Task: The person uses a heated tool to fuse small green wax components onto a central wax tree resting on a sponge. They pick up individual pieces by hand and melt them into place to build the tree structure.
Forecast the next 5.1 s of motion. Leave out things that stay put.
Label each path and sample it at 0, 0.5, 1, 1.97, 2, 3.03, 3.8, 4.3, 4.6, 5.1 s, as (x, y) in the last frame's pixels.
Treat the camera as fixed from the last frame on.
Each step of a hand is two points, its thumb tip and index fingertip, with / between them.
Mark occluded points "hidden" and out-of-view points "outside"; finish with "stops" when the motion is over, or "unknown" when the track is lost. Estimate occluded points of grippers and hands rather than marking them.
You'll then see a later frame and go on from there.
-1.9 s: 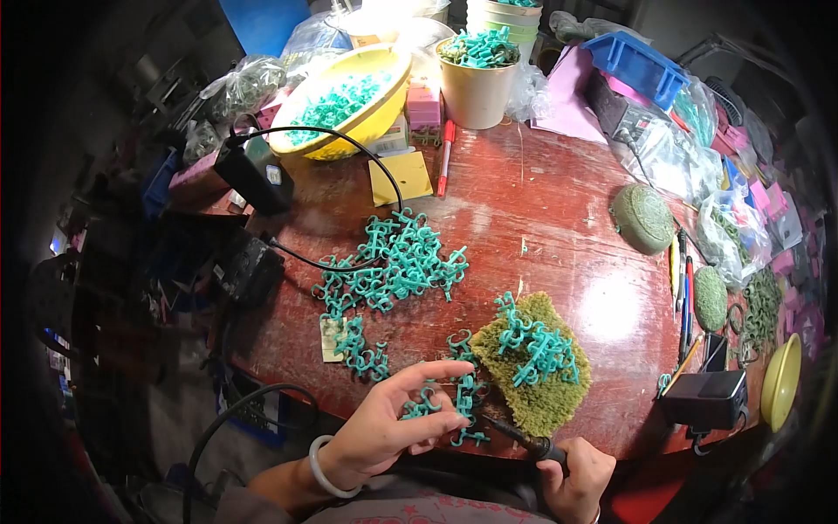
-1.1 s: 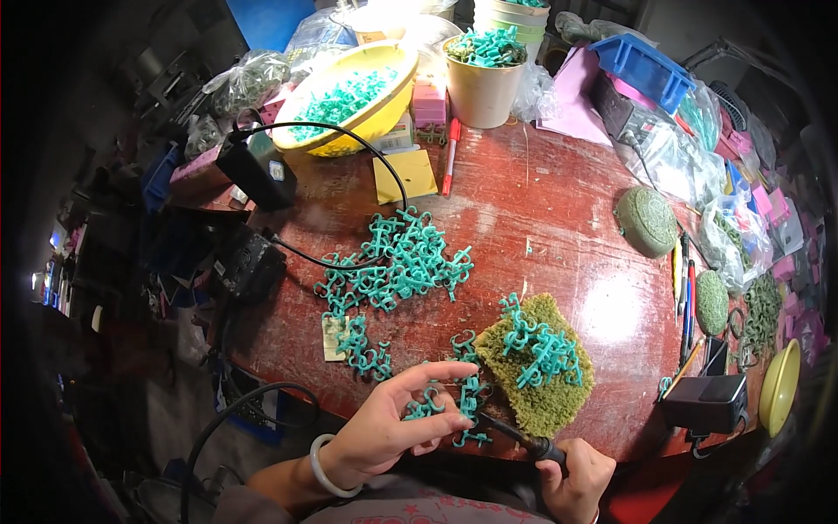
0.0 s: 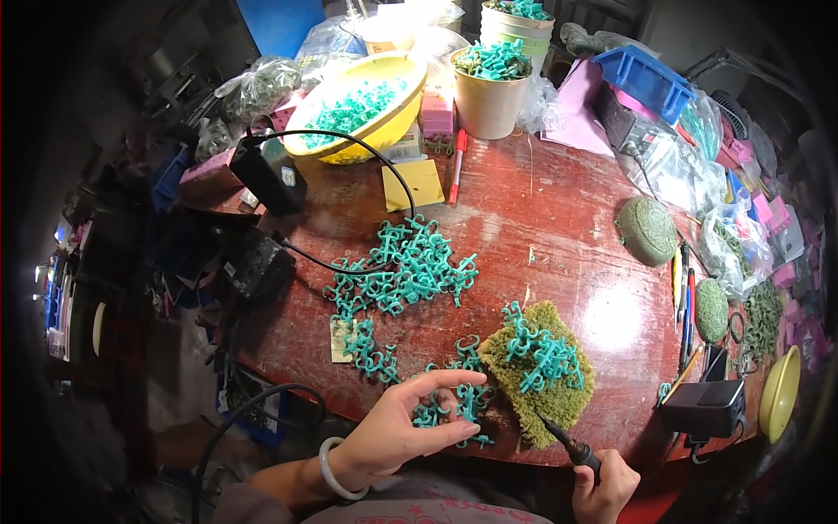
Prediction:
black soldering iron: (576, 451) (556, 450) (551, 450) (548, 448) (549, 448) (555, 452) (532, 452) (526, 450) (523, 450) (573, 450)
handful of green wax pieces: (428, 413) (421, 394) (402, 379) (370, 351) (366, 347) (404, 409) (427, 423) stops
green wax ring piece: hidden hidden hidden hidden hidden (438, 397) (465, 415) stops
green wax ring piece: hidden hidden hidden (422, 335) (421, 330) (454, 314) stops
green wax ring piece: hidden hidden hidden (444, 331) (439, 325) (481, 309) stops
left hand: (473, 434)/(481, 381) (455, 407)/(453, 392) (476, 286)/(478, 267) (412, 348)/(403, 340) (408, 343)/(399, 333) (443, 424)/(457, 381) (464, 439)/(484, 405) stops
right hand: (575, 461)/(593, 458) (559, 462)/(571, 456) (556, 460)/(568, 458) (555, 460)/(567, 459) (555, 461)/(567, 459) (560, 464)/(574, 459) (533, 461)/(551, 456) (527, 463)/(547, 461) (514, 465)/(546, 461) (577, 462)/(592, 461)

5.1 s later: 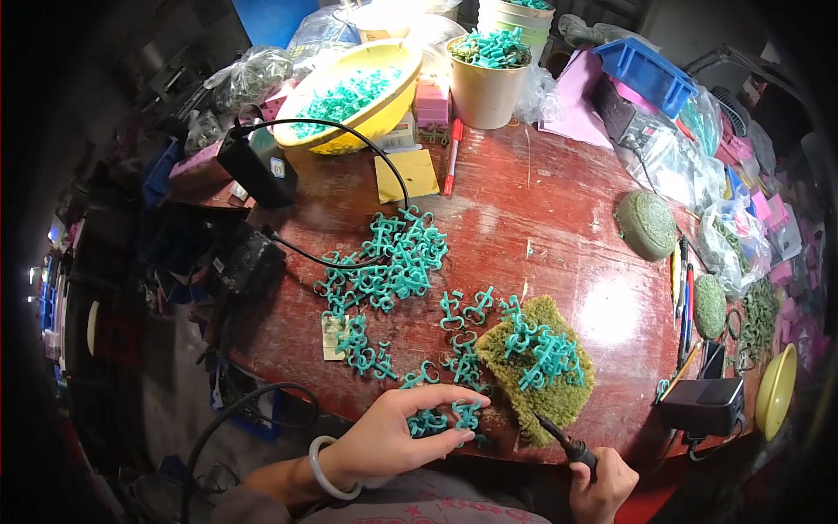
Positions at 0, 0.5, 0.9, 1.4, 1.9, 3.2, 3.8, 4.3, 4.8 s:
black soldering iron: (572, 448) (534, 446) (534, 447) (534, 447) (551, 451) (577, 446) (556, 446) (534, 446) (536, 446)
handful of green wax pieces: (427, 422) (427, 422) (427, 421) (428, 421) (427, 421) (420, 412) stops
green wax ring piece: (466, 414) (466, 414) (466, 413) (467, 413) (466, 413) (471, 398) stops
left hand: (466, 438)/(482, 403) (457, 439)/(483, 401) (459, 438)/(483, 402) (458, 439)/(483, 403) (465, 435)/(482, 397) (467, 426)/(471, 372) stops
right hand: (577, 460)/(591, 459) (536, 457)/(555, 456) (536, 459)/(555, 457) (537, 460)/(554, 458) (547, 463)/(561, 460) (584, 458)/(595, 456) unknown

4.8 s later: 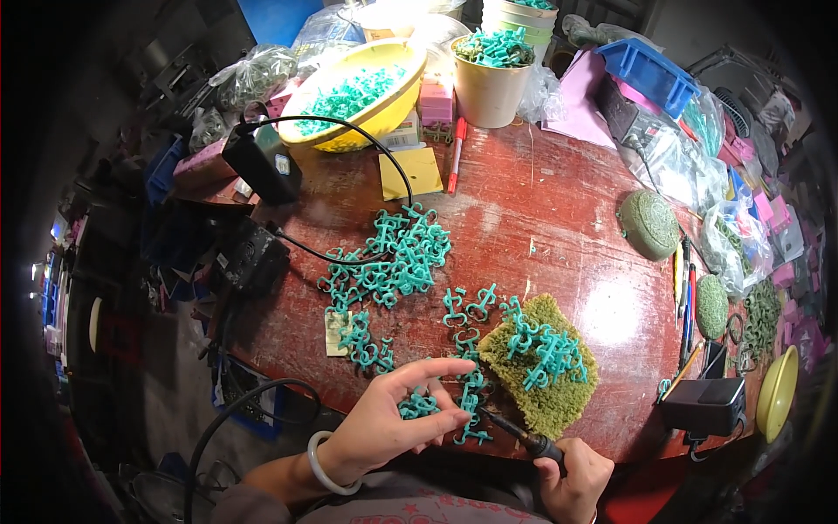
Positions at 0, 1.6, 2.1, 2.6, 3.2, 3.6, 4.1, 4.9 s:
black soldering iron: (536, 444) hidden hidden hidden (584, 449) (582, 446) (574, 438) (569, 438)
handful of green wax pieces: (418, 405) (420, 401) (410, 399) (412, 395) (408, 388) (412, 378) hidden hidden
green wax ring piece: (470, 390) (466, 382) (458, 378) (459, 379) (441, 374) (445, 363) hidden hidden
left hand: (461, 419)/(468, 366) (460, 409)/(461, 356) (452, 409)/(454, 355) (455, 408)/(459, 354) (446, 404)/(455, 357) (448, 384)/(455, 351) (434, 314)/(437, 309) (420, 329)/(420, 329)

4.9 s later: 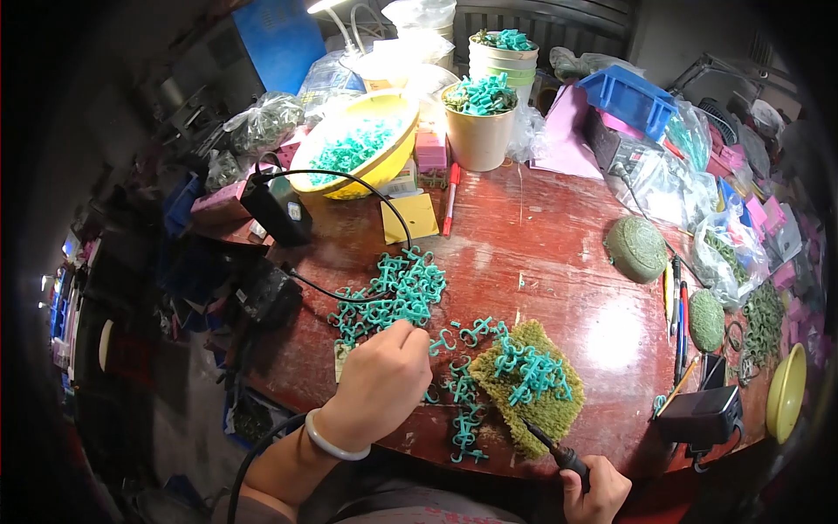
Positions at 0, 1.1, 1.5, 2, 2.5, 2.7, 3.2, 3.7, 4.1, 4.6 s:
black soldering iron: (564, 456) (539, 459) (536, 459) (533, 460) (532, 459) (562, 470) (572, 462) (544, 468) (534, 463) (533, 462)
green wax ring piece: (440, 342) (471, 422) (472, 422) (472, 423) (474, 425) (473, 422) (469, 413) stops
left hand: (419, 358)/(419, 357) (462, 440)/(478, 414) (461, 441)/(480, 413) (462, 445)/(480, 415) (463, 444)/(480, 416) (465, 440)/(479, 413) (464, 435)/(470, 399) stops
right hand: (567, 469)/(583, 463) (541, 471)/(558, 468) (538, 470)/(556, 471) (535, 474)/(555, 469) (533, 472)/(553, 468) (561, 482)/(576, 480) (571, 475)/(592, 470) (544, 479)/(564, 473) (533, 476)/(556, 471) (532, 475)/(556, 469)

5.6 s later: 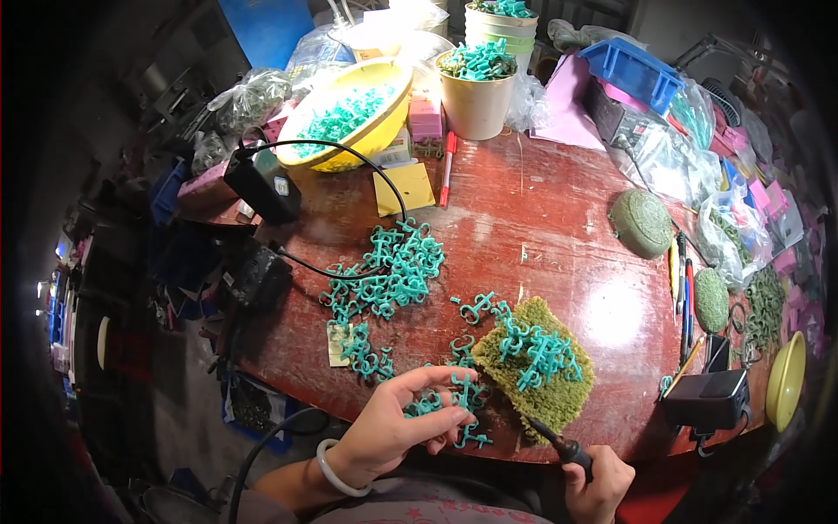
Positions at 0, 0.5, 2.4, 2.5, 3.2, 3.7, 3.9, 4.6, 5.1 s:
black soldering iron: (567, 449) (545, 444) (577, 443) (576, 444) (573, 446) (579, 450) stops
pile of green wax pieces: (405, 265) (405, 265) (425, 341) (416, 352) (420, 338) stops
left hand: (466, 415)/(471, 376) (466, 412)/(473, 373) (443, 299)/(443, 282) (433, 309)/(437, 292) unknown
right hand: (569, 460)/(587, 456) (545, 457)/(564, 452) (580, 457)/(594, 457) (578, 457)/(593, 453) (569, 457)/(591, 461) (579, 462)/(593, 457) stops

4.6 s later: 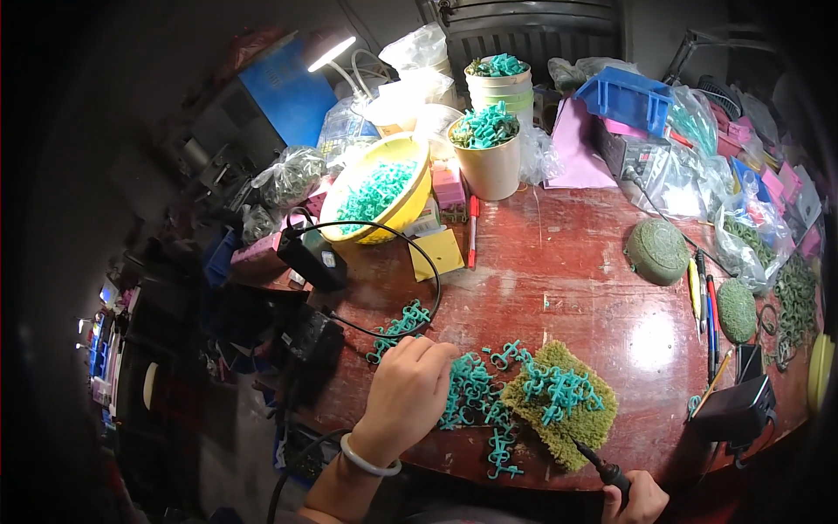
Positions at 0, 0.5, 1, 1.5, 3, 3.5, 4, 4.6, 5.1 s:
black soldering iron: (609, 473) (610, 473) (610, 472) (565, 474) (600, 478) (558, 475) (560, 477) (609, 471) (609, 469)
green wax ring piece: hidden (440, 353) (494, 448) (499, 447) (499, 445) (500, 448) (501, 448) (499, 442) hidden
left hand: (445, 362)/(454, 352) (428, 370)/(436, 334) (485, 464)/(498, 433) (488, 464)/(503, 433) (489, 464)/(504, 433) (486, 466)/(504, 433) (487, 464)/(503, 435) (488, 460)/(501, 427) unknown
right hand: (611, 483)/(624, 477) (610, 483)/(626, 477) (610, 484)/(628, 479) (563, 485)/(584, 480) (597, 487)/(616, 480) (556, 486)/(577, 484) (558, 487)/(580, 484) (606, 483)/(627, 479) (609, 481)/(628, 477)

